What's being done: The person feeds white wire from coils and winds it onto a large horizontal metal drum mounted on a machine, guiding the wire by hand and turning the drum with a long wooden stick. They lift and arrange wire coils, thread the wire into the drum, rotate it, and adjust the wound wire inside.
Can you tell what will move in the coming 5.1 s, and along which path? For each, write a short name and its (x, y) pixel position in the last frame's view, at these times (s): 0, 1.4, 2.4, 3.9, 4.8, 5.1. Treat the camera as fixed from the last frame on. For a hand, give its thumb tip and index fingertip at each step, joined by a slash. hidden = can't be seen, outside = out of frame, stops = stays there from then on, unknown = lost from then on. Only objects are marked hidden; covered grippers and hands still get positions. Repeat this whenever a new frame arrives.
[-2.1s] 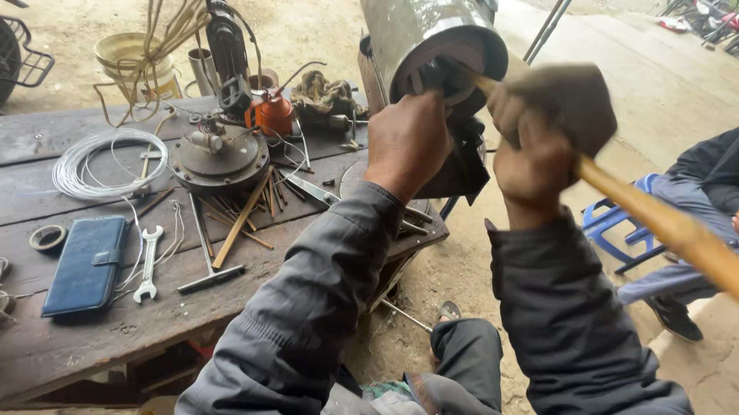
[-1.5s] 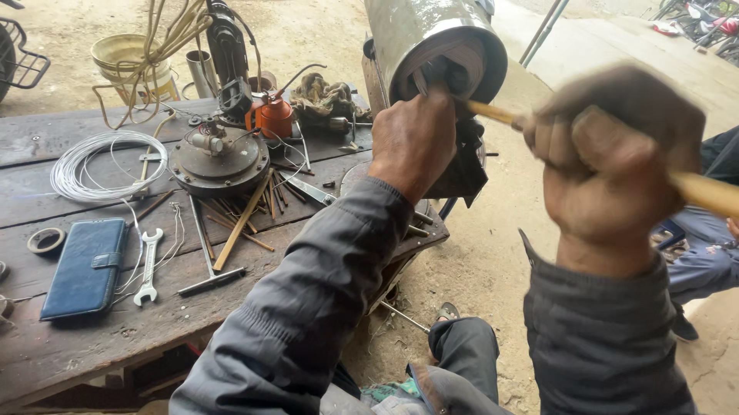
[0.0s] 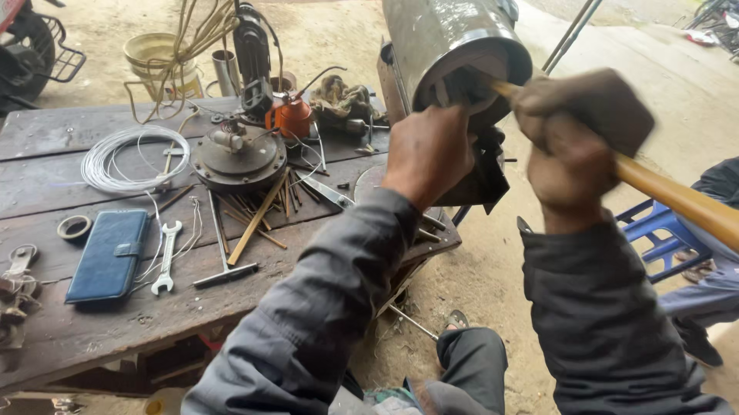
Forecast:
long bamboo stick: (618, 167) outside (630, 171) (667, 200) (601, 199) (649, 234)
left hand: (470, 135)/(459, 124) (458, 99)/(447, 91) (459, 147)/(457, 127) (469, 167)/(455, 158) (493, 170)/(466, 184) (489, 174)/(463, 183)
right hand: (561, 104)/(546, 105) outside (617, 168)/(586, 133) (678, 137)/(586, 155) (584, 150)/(544, 172) (587, 259)/(635, 240)

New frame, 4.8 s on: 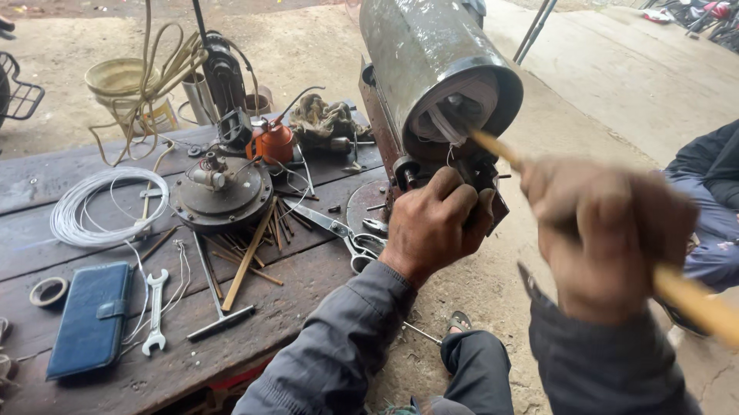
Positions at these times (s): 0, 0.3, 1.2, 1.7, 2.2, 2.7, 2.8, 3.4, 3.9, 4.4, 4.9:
long bamboo stick: (624, 248) (673, 275) (662, 223) (661, 184) (674, 203) (650, 207) (653, 185) (660, 211) (571, 189) (609, 198) (630, 212)
left hand: (491, 195)/(464, 211) (488, 200)/(462, 212) (479, 190)/(468, 185) (479, 171)/(461, 163) (471, 186)/(461, 178) (469, 197)/(457, 179) (468, 197)/(458, 180) (473, 194)/(462, 179) (467, 179)/(462, 168) (451, 158)/(461, 138) (437, 126)/(430, 121)
right hand: (604, 203)/(555, 213) (609, 301)/(660, 283) (728, 255)/(625, 226) (666, 136)/(568, 151) (734, 172)/(624, 169) (708, 178)/(616, 196) (715, 161)/(623, 182) (662, 193)/(592, 202) (492, 110)/(477, 133) (530, 104)/(506, 137) (576, 131)/(533, 156)

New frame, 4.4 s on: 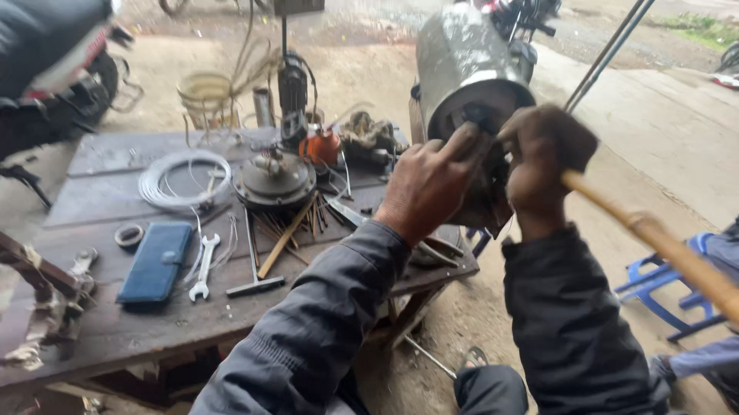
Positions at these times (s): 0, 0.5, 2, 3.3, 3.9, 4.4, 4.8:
long bamboo stick: (606, 205) (623, 217) (629, 411) outside (687, 273) (693, 236) (732, 230)
large metal drum with wire windings: (471, 81) (471, 81) (398, 91) (509, 108) (501, 121) (500, 116) (498, 111)
left hand: (473, 164)/(483, 148) (466, 141)/(461, 137) (367, 105)/(362, 94) (492, 151)/(476, 97) (482, 127)/(501, 100) unknown
right hand: (540, 118)/(521, 148) (576, 141)/(541, 164) (603, 379)/(591, 387) (687, 376)/(662, 380) outside/(722, 319) outside outside/(688, 228)

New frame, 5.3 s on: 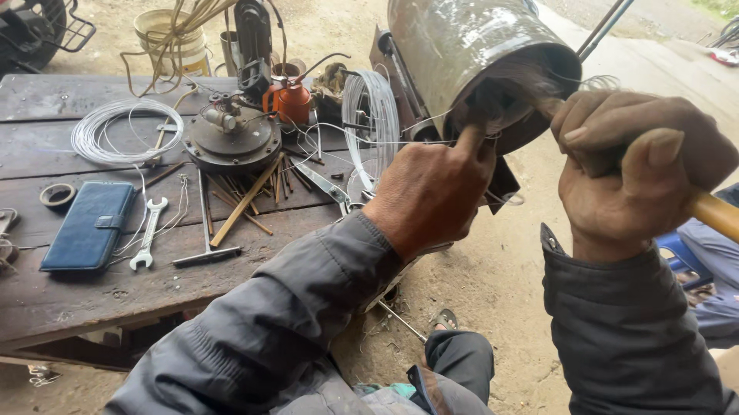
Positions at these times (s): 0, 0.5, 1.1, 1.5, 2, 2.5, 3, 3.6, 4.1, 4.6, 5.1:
long bamboo stick: (670, 187) (639, 252) (675, 263) (680, 259) (639, 260) (671, 299) (718, 305) (617, 316) (325, 235) (345, 229) (345, 229)
large metal drum with wire windings: (483, 63) (483, 63) (483, 63) (483, 63) (478, 48) (466, 67) (462, 62) (485, 101) (493, 94) stops
left hand: (469, 175)/(470, 148) (483, 172)/(459, 168) (460, 184)/(430, 183) (462, 197)/(434, 188) (436, 185)/(410, 176) (446, 92)/(409, 35) (433, 80)/(404, 20) (378, 135)/(333, 72) (242, 295)/(228, 282) (368, 180)/(360, 163) (448, 195)/(429, 183)
right hand: (662, 145)/(589, 140) (606, 271)/(622, 264) (659, 232)/(585, 225) (641, 212)/(568, 216) (576, 174)/(541, 175) (692, 247)/(588, 228) (730, 255)/(617, 261) (625, 319)/(601, 315) (315, 248)/(312, 220) (477, 152)/(491, 134) (457, 150)/(467, 108)

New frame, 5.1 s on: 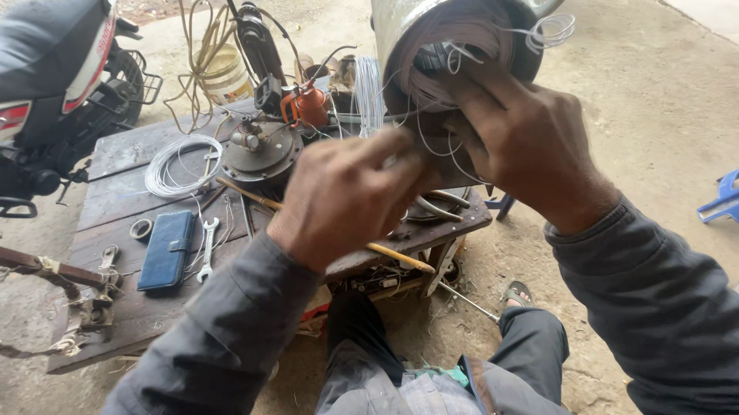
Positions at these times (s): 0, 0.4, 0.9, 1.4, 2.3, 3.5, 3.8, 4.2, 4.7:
white wire lead with small coiled end: (476, 176) (476, 176) (476, 176) (476, 176) (476, 176) (476, 176) (514, 167) (502, 130) (476, 151)
left hand: (434, 176)/(412, 167) (416, 101)/(411, 97) (419, 109)/(429, 103) (420, 123)/(422, 117) (431, 106)/(431, 103) (435, 92)/(430, 91) (423, 156)/(425, 142) (434, 155)/(449, 131) (440, 148)/(452, 132)
right hand: (449, 123)/(446, 75) (450, 117)/(451, 93) (463, 123)/(457, 98) (481, 122)/(474, 102) (466, 115)/(469, 91) (479, 115)/(485, 93) (504, 182)/(513, 155) (510, 126)/(514, 118) (478, 150)/(473, 136)

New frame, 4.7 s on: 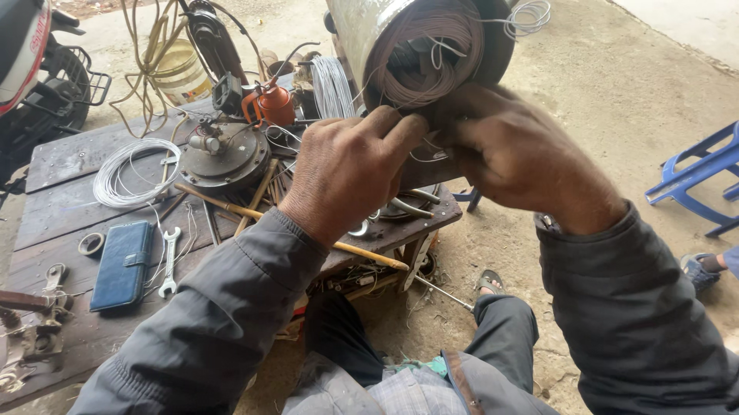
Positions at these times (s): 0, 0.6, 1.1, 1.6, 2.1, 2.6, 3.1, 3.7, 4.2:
white wire lead with small coiled end: (439, 148) (420, 179) (430, 164) (444, 170) (445, 176) (419, 166) stops
left hand: (405, 145)/(416, 129) (404, 146)/(404, 126) (395, 146)/(398, 75) (380, 96)/(383, 46) (393, 136)/(414, 91) (429, 152)/(465, 79) (437, 137)/(428, 46) (412, 113)/(424, 49) (404, 101)/(413, 74)
right hand: (441, 146)/(436, 132) (425, 168)/(446, 152) (423, 159)/(440, 144) (424, 143)/(437, 133) (435, 105)/(445, 100) (454, 129)/(459, 105) (423, 119)/(435, 64) (428, 106)/(440, 78) (446, 109)/(442, 96)

